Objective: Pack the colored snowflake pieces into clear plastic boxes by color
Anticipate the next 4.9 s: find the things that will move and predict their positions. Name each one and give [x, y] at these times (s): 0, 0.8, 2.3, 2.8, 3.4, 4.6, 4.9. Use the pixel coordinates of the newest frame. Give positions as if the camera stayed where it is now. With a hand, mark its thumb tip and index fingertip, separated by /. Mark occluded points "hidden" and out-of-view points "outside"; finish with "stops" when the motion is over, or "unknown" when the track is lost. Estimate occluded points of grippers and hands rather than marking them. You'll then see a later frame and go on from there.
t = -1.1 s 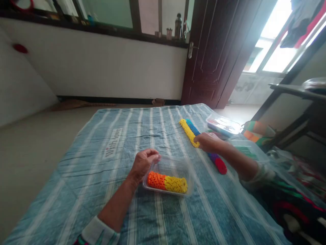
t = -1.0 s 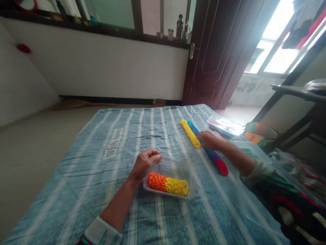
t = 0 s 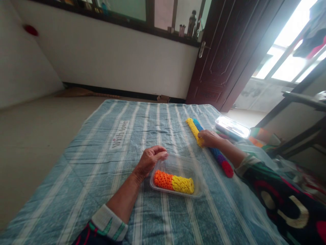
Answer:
small stack of yellow snowflake pieces: [200, 142] [197, 144] [162, 169] [164, 165] stops
left hand: [168, 154]/[167, 154] [169, 155]/[168, 155] [164, 173]/[169, 161] [166, 172]/[170, 155] [164, 164]/[167, 154] [158, 165]/[163, 153] [157, 165]/[163, 154]
right hand: [203, 146]/[200, 141] [199, 147]/[196, 146] [167, 164]/[158, 168] [172, 167]/[165, 167] [168, 169]/[162, 165] [169, 166]/[164, 165] [169, 167]/[164, 166]

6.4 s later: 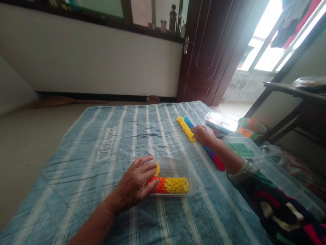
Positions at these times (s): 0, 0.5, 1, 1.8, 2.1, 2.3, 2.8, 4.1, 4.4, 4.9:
small stack of yellow snowflake pieces: [193, 139] [192, 138] [192, 138] [160, 174] stops
left hand: [156, 178]/[159, 177] [155, 179]/[159, 177] [156, 180]/[159, 177] [159, 183]/[161, 177] [159, 184]/[161, 176] [159, 183]/[162, 173] [158, 183]/[163, 171] [157, 181]/[160, 178] stops
right hand: [194, 137]/[191, 134] [193, 141]/[191, 137] [193, 139]/[191, 137] [163, 171]/[159, 173] [163, 170]/[158, 171] [163, 170]/[158, 171] [164, 170]/[160, 170] [176, 148]/[176, 150] [193, 135]/[188, 131] [192, 137]/[189, 133]

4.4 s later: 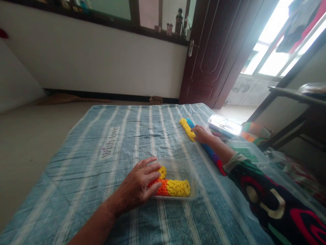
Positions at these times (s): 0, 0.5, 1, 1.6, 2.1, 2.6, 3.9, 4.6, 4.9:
small stack of yellow snowflake pieces: [194, 138] [193, 136] [190, 138] [164, 177] [167, 178] [166, 175] [166, 173] stops
right hand: [196, 138]/[191, 133] [195, 139]/[192, 135] [192, 139]/[192, 139] [169, 172]/[167, 178] [167, 173]/[161, 173] [168, 173]/[166, 172] [195, 135]/[191, 132] [191, 135]/[189, 132] [192, 136]/[191, 136]

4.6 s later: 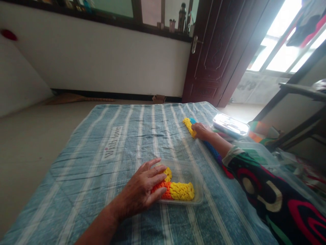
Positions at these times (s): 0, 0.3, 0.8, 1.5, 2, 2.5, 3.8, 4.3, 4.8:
small stack of yellow snowflake pieces: [194, 133] [194, 136] [173, 178] [173, 179] [172, 174] stops
left hand: [163, 187]/[168, 180] [163, 188]/[168, 181] [166, 189]/[170, 181] [165, 189]/[171, 182] [165, 190]/[172, 181] [166, 185]/[173, 181] [166, 177]/[171, 170] stops
right hand: [195, 135]/[192, 131] [195, 136]/[194, 135] [177, 173]/[173, 178] [174, 175]/[171, 176] [178, 173]/[175, 174] [177, 172]/[173, 172] [178, 172]/[174, 170] [178, 172]/[175, 170] [176, 176]/[174, 171]

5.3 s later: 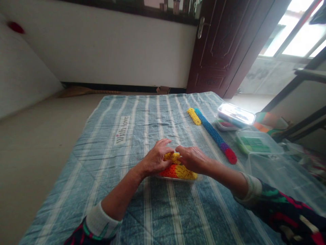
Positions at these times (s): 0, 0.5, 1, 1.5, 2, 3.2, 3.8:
left hand: [168, 161]/[175, 155] [175, 160]/[176, 154] [162, 160]/[169, 152] [164, 160]/[169, 153] [162, 158]/[166, 151] [161, 158]/[166, 155] [164, 158]/[168, 155]

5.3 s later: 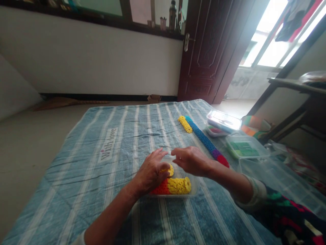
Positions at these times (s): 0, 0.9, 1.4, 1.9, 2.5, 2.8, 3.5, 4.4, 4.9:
small stack of yellow snowflake pieces: [190, 130] [188, 129] [186, 129] [172, 172] [171, 172] [171, 171] stops
left hand: [167, 173]/[168, 172] [166, 173]/[168, 174] [167, 173]/[169, 174] [168, 173]/[172, 168] stops
right hand: [176, 160]/[174, 158] [189, 132]/[187, 128] [188, 131]/[187, 130] [180, 169]/[173, 174] [176, 170]/[168, 169] [176, 170]/[172, 170] [174, 172]/[175, 172] [175, 172]/[173, 171] [174, 171]/[173, 170]

